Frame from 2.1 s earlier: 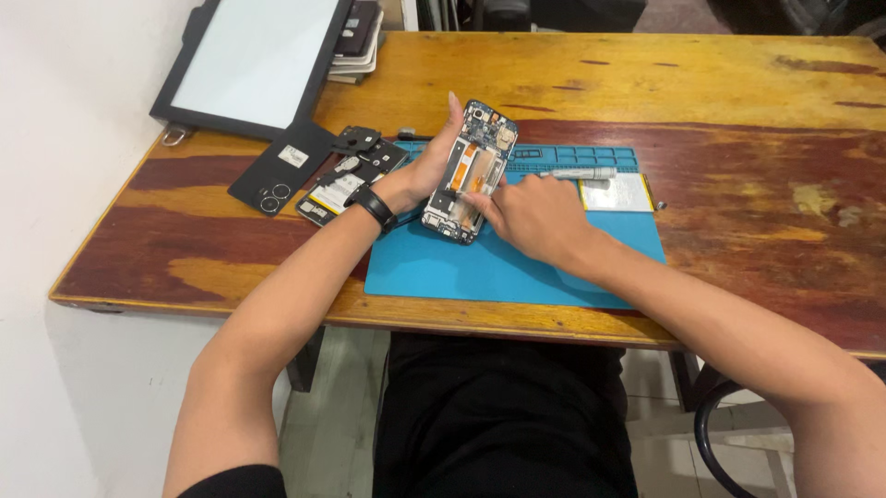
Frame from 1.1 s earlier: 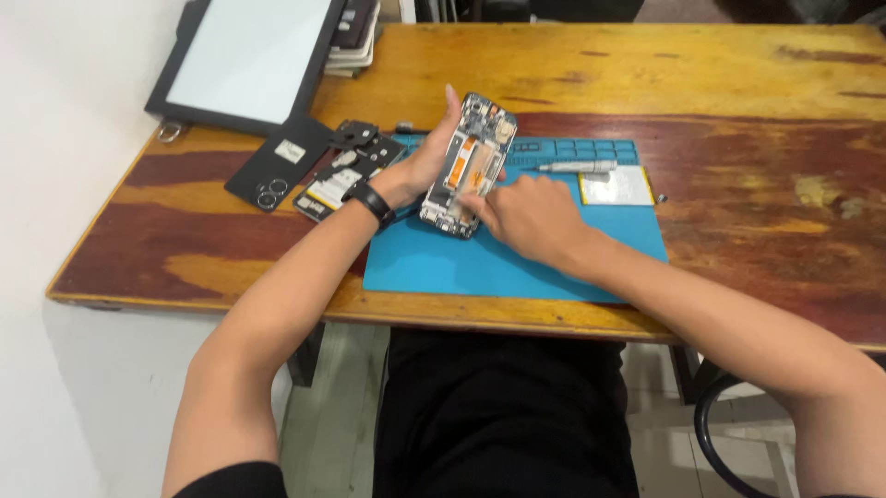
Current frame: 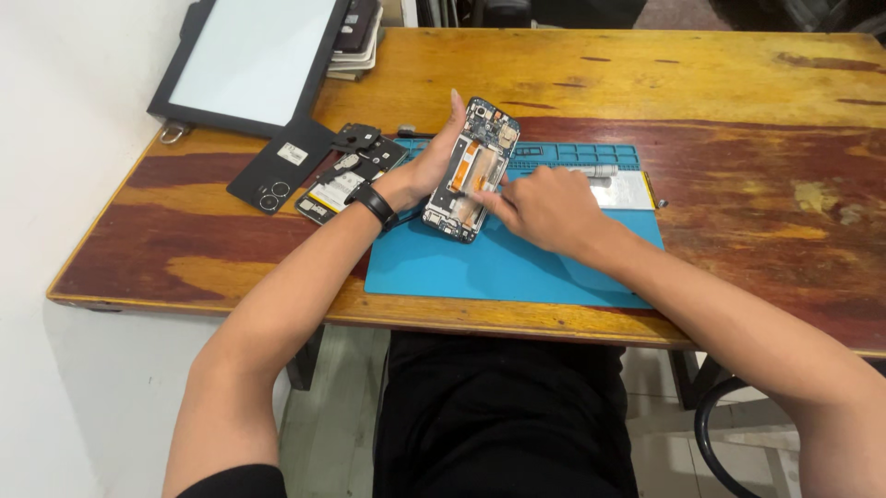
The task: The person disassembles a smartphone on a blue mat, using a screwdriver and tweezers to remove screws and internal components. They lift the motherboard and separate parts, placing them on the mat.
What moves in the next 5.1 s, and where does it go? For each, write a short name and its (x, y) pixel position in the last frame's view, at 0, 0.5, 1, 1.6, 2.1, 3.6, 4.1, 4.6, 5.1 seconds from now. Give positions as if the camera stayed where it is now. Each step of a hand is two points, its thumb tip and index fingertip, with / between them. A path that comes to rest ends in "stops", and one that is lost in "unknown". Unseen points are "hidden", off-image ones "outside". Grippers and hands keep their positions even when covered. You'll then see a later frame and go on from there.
thin metal pry tool: (487, 195) (485, 205) (486, 201) (503, 205) (505, 211) (488, 215) stops
left hand: (455, 96)/(509, 149) (456, 95)/(512, 147) (455, 95)/(508, 146) (483, 164)/(506, 171) (490, 159)/(502, 169) (491, 158)/(500, 178) (490, 155)/(504, 170) stops
right hand: (477, 201)/(527, 213) (476, 210)/(510, 218) (477, 207)/(531, 218) (483, 212)/(540, 220) (482, 216)/(513, 224) (477, 217)/(524, 238) stops

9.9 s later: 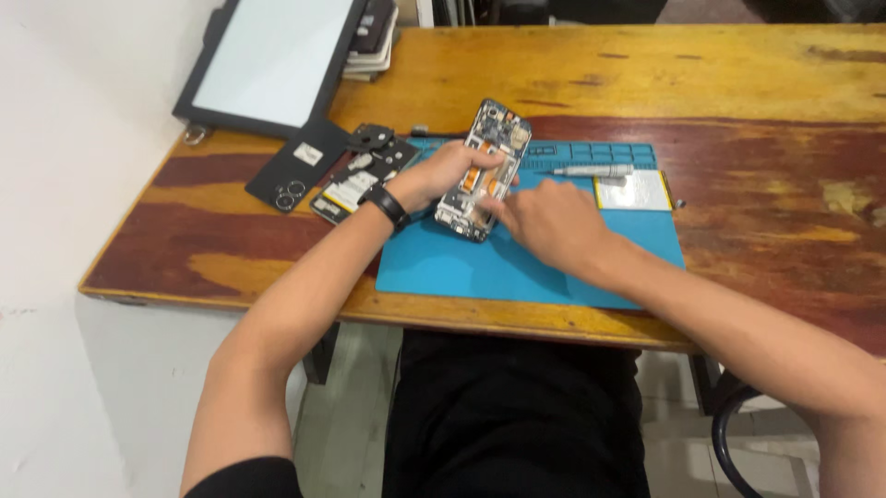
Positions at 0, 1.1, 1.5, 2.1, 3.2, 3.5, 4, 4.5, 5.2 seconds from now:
opened smartphone with exposed circuit board: (483, 170) (480, 175) (478, 174) (482, 168) (483, 171) (487, 164) (486, 149) (494, 155) (479, 147)
thin metal pry tool: (493, 203) (488, 209) (487, 209) (493, 201) (505, 201) (515, 178) (506, 175) (513, 176) (537, 171)
left hand: (499, 157)/(512, 174) (498, 158)/(510, 172) (499, 158)/(510, 177) (496, 157)/(508, 174) (503, 159)/(513, 171) (505, 153)/(519, 166) (504, 130)/(518, 142) (517, 152)/(528, 148) (505, 157)/(509, 132)
right hand: (483, 208)/(523, 230) (481, 212)/(527, 231) (480, 214)/(525, 231) (482, 212)/(534, 229) (493, 209)/(545, 220) (497, 214)/(539, 209) (499, 196)/(512, 192) (514, 194)/(520, 192) (526, 169)/(541, 183)

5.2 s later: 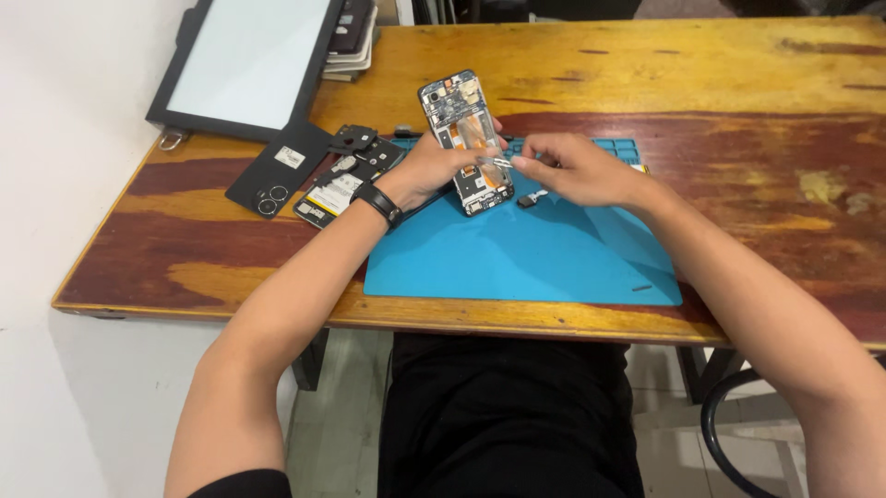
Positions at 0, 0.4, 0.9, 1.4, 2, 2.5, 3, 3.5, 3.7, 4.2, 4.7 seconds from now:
opened smartphone with exposed circuit board: (467, 142) (462, 144) (468, 142) (511, 145) (463, 137) stops
thin metal pry tool: (526, 166) (518, 172) (519, 170) (522, 167) (526, 164) (518, 169) (509, 167) (510, 166) (513, 167) (517, 163) (501, 165)
left hand: (494, 152)/(497, 127) (486, 150)/(493, 132) (493, 152)/(493, 136) (514, 178)/(510, 137) (492, 148)/(497, 125) (492, 147)/(497, 127) (491, 149)/(498, 126) (492, 146)/(497, 122) stops
right hand: (515, 165)/(530, 178) (513, 176)/(528, 183) (496, 177)/(527, 182) (518, 195)/(519, 177) (509, 175)/(545, 176) (489, 171)/(525, 183) (485, 173)/(521, 182) (483, 171)/(518, 179) (488, 170)/(520, 180) (490, 168)/(531, 183) (485, 171)/(506, 177)

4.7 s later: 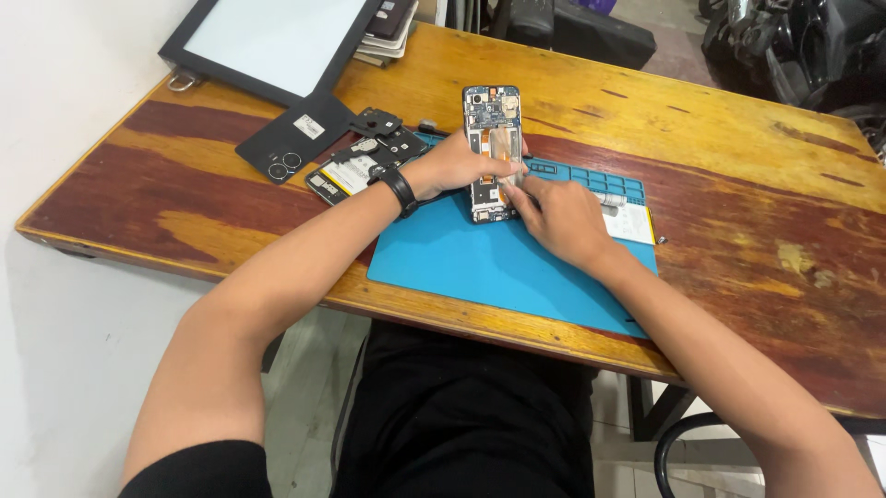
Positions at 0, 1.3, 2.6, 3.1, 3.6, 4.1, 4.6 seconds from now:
right hand: (506, 190)/(521, 200) (505, 188)/(520, 211) (497, 199)/(516, 214) (500, 191)/(518, 214) (506, 190)/(528, 213) (506, 193)/(534, 224) (505, 186)/(535, 226)

